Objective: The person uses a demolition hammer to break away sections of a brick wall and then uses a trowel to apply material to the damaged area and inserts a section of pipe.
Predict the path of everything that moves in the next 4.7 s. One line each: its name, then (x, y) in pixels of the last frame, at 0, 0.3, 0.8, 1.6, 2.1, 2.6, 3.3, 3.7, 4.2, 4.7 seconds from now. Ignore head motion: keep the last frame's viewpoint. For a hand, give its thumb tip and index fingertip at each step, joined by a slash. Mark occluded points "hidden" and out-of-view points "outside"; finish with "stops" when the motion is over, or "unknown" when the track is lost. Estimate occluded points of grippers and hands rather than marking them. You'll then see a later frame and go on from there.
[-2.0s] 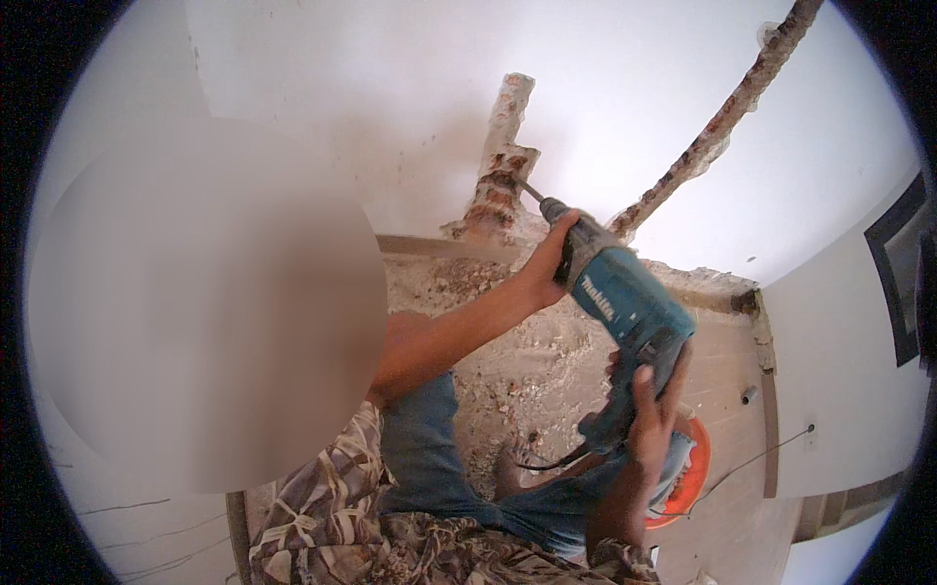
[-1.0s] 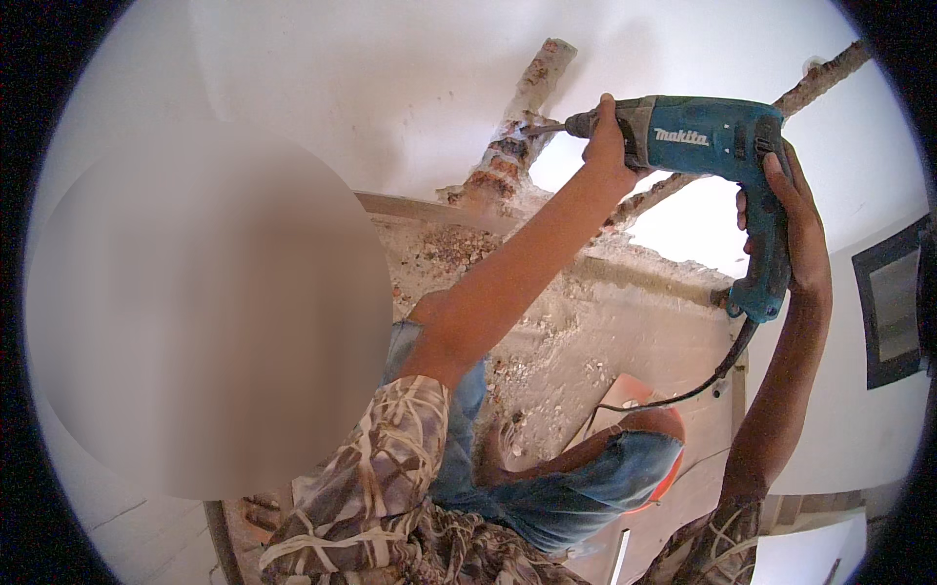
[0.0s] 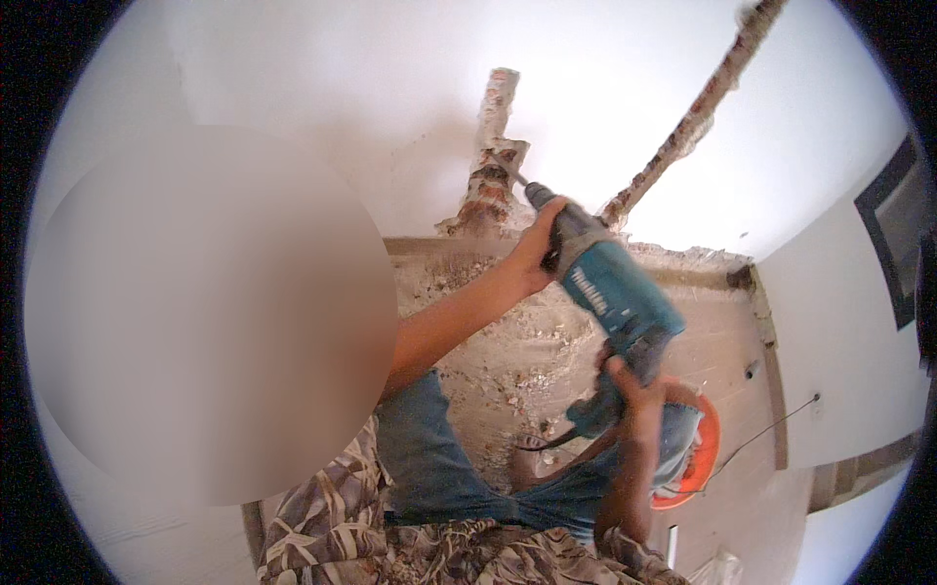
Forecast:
teal Makita demolition hammer: (611, 290) (552, 321) (531, 315) (540, 299) (624, 273) (623, 172) (615, 280) (594, 306) (619, 229) (615, 181)
left hand: (555, 194)/(575, 211) (531, 232)/(543, 250) (510, 226)/(523, 248) (509, 212)/(532, 231) (552, 190)/(579, 202) (535, 134)/(573, 139) (560, 202)/(576, 215) (560, 210)/(577, 232) (538, 155)/(578, 171) (526, 139)/(573, 142)
right hand: (605, 362)/(620, 336) (536, 404)/(560, 372) (513, 402)/(539, 376) (537, 377)/(573, 326) (639, 329)/(676, 300) (659, 209)/(679, 160) (626, 330)/(657, 296) (589, 368)/(632, 351) (636, 292)/(684, 250) (635, 234)/(667, 176)

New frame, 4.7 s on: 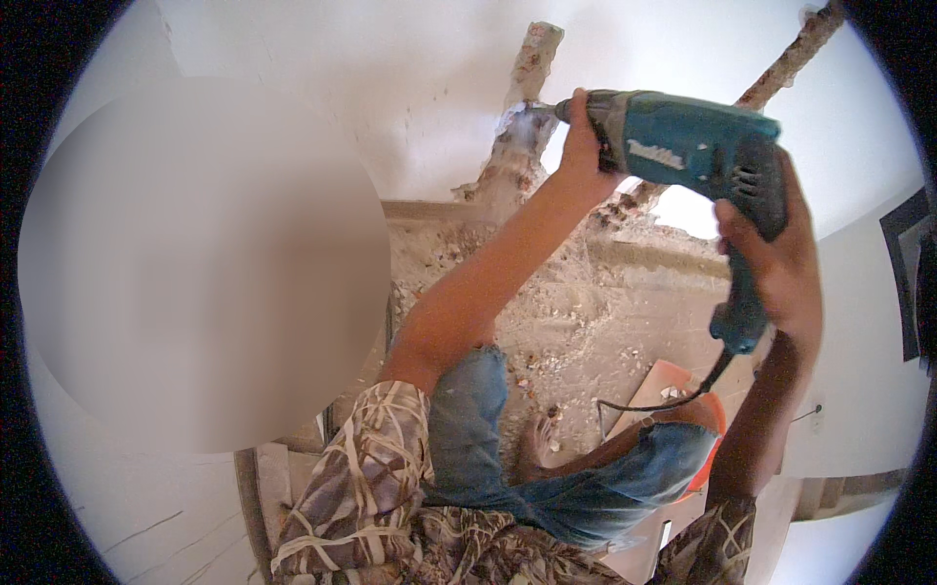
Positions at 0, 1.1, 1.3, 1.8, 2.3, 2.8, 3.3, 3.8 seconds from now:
teal Makita demolition hammer: (678, 146) (670, 222) (666, 207) (658, 204) (652, 238) (683, 210) (685, 214) (643, 294)
left hand: (572, 90)/(624, 101) (594, 127)/(629, 143) (584, 120)/(626, 135) (580, 123)/(625, 135) (587, 135)/(631, 157) (594, 119)/(632, 135) (605, 125)/(639, 145) (613, 181)/(625, 204)
right hand: (712, 208)/(744, 149) (683, 302)/(752, 261) (682, 284)/(746, 241) (673, 281)/(729, 231) (645, 334)/(717, 281) (694, 297)/(762, 251) (699, 287)/(744, 248) (628, 380)/(686, 357)

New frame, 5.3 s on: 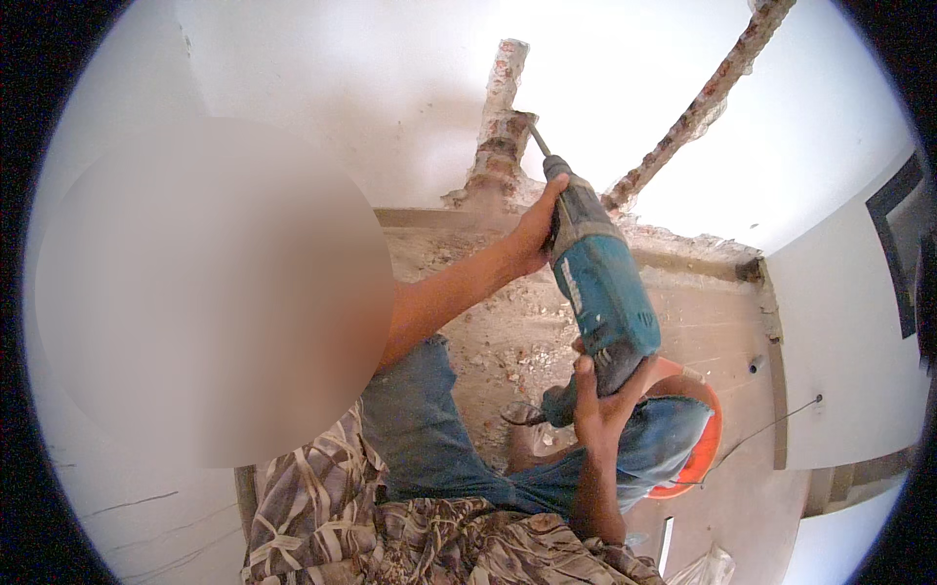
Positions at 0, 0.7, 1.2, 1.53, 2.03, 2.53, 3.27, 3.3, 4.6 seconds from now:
teal Makita demolition hammer: (599, 282) (553, 276) (593, 281) (585, 273) (606, 226) (546, 287) (475, 270) (475, 266) (608, 261)
left hand: (562, 169)/(590, 198) (534, 168)/(558, 192) (564, 173)/(580, 194) (550, 169)/(569, 188) (546, 134)/(578, 152) (516, 179)/(538, 205) (461, 174)/(497, 204) (459, 173)/(496, 202) (545, 161)/(583, 178)
right hand: (583, 360)/(640, 334) (515, 355)/(585, 326) (579, 355)/(626, 330) (571, 345)/(627, 324) (606, 299)/(662, 263) (532, 367)/(584, 331) (444, 365)/(511, 313) (444, 364)/(511, 311) (618, 346)/(675, 309)

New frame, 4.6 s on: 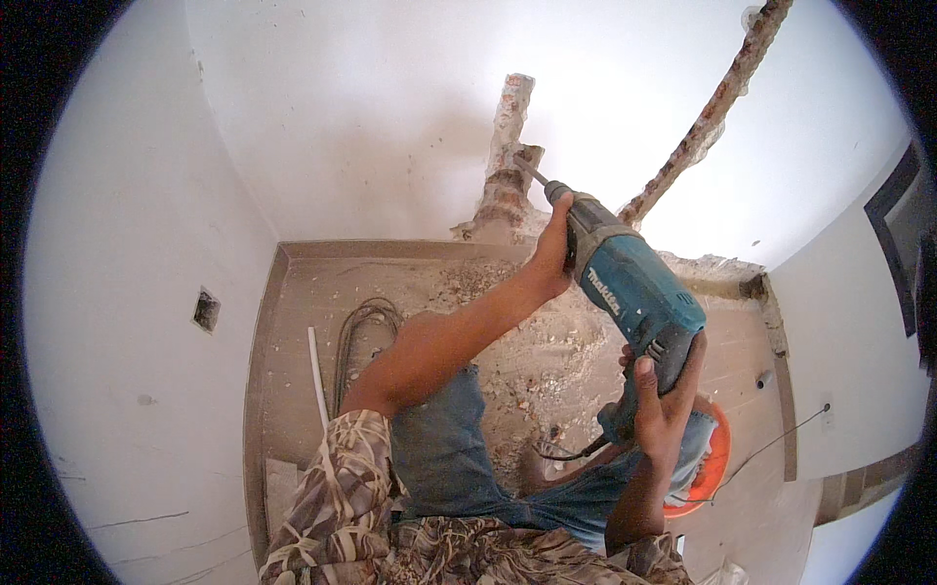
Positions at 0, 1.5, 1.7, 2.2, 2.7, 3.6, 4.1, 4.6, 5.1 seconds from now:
teal Makita demolition hammer: (628, 282) (642, 274) (633, 262) (641, 260) (610, 309) (501, 287) (566, 326) (505, 328) (504, 308)
left hand: (567, 190)/(601, 206) (581, 181)/(607, 202) (573, 172)/(600, 193) (574, 175)/(602, 194) (567, 217)/(591, 237) (500, 206)/(530, 227) (549, 231)/(568, 253) (503, 243)/(531, 267) (502, 231)/(530, 254)
right hand: (642, 358)/(690, 323) (653, 350)/(701, 321) (646, 331)/(688, 302) (651, 324)/(683, 294) (618, 389)/(663, 356) (455, 379)/(524, 331) (537, 403)/(577, 371) (463, 418)/(524, 376) (465, 400)/(525, 356)

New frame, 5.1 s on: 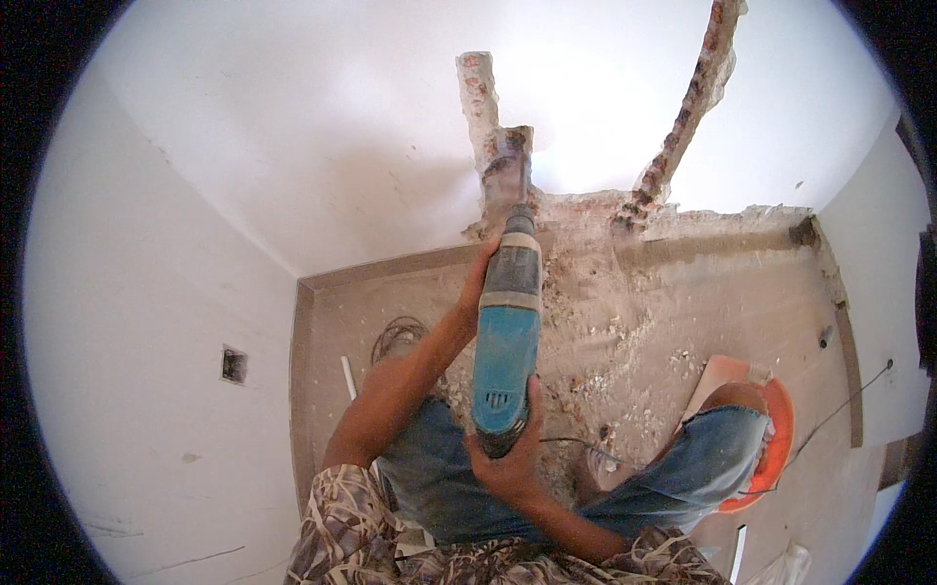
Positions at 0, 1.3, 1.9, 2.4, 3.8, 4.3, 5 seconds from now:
teal Makita demolition hammer: (507, 329) (520, 343) (489, 346) (533, 309) (599, 100) (519, 48) (521, 15)
left hand: (495, 239)/(533, 257) (507, 251)/(544, 270) (482, 259)/(520, 280) (509, 222)/(543, 239) (532, 132)/(578, 112) (479, 105)/(511, 67) (485, 82)/(528, 52)
right hand: (474, 435)/(533, 384) (488, 445)/(549, 392) (457, 439)/(500, 396) (503, 405)/(565, 350) (604, 83)/(623, 28) (488, 16)/outside outside

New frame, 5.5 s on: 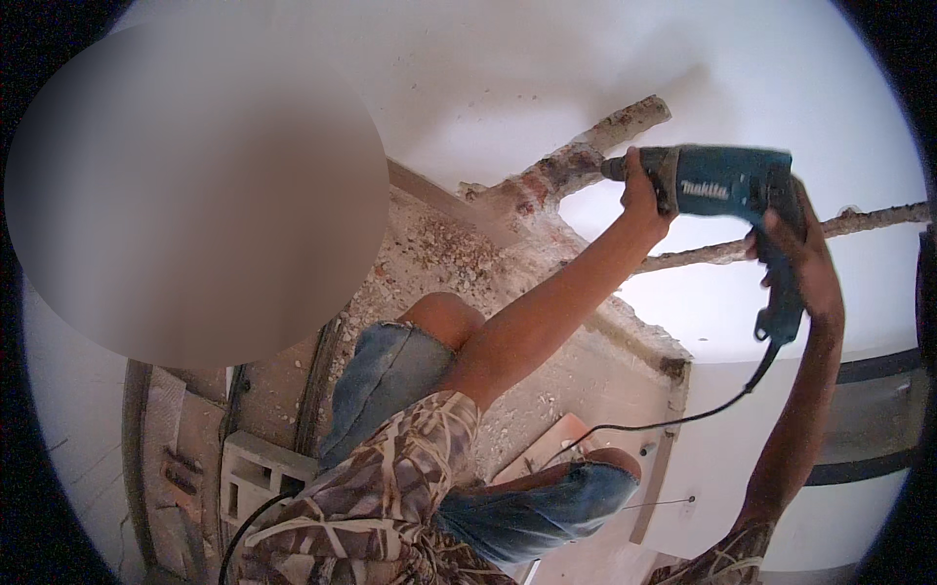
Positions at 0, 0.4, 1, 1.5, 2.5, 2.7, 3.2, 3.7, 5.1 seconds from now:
teal Makita demolition hammer: (720, 183) (757, 295) (599, 368) (560, 377) (525, 344) (544, 344) (587, 336) (601, 339) (500, 335)
left hand: (634, 153)/(674, 158) (680, 210)/(703, 226) (572, 283)/(576, 305) (592, 293)/(578, 307) (585, 269)/(571, 285) (596, 269)/(580, 284) (626, 251)/(609, 268) (631, 247)/(619, 267) (557, 269)/(532, 259)
right hand: (774, 219)/(780, 186) (791, 367)/(812, 325) (608, 427)/(637, 402) (517, 444)/(530, 423) (452, 401)/(459, 393) (468, 405)/(475, 396) (531, 405)/(550, 391) (578, 406)/(617, 376) (438, 393)/(442, 379)

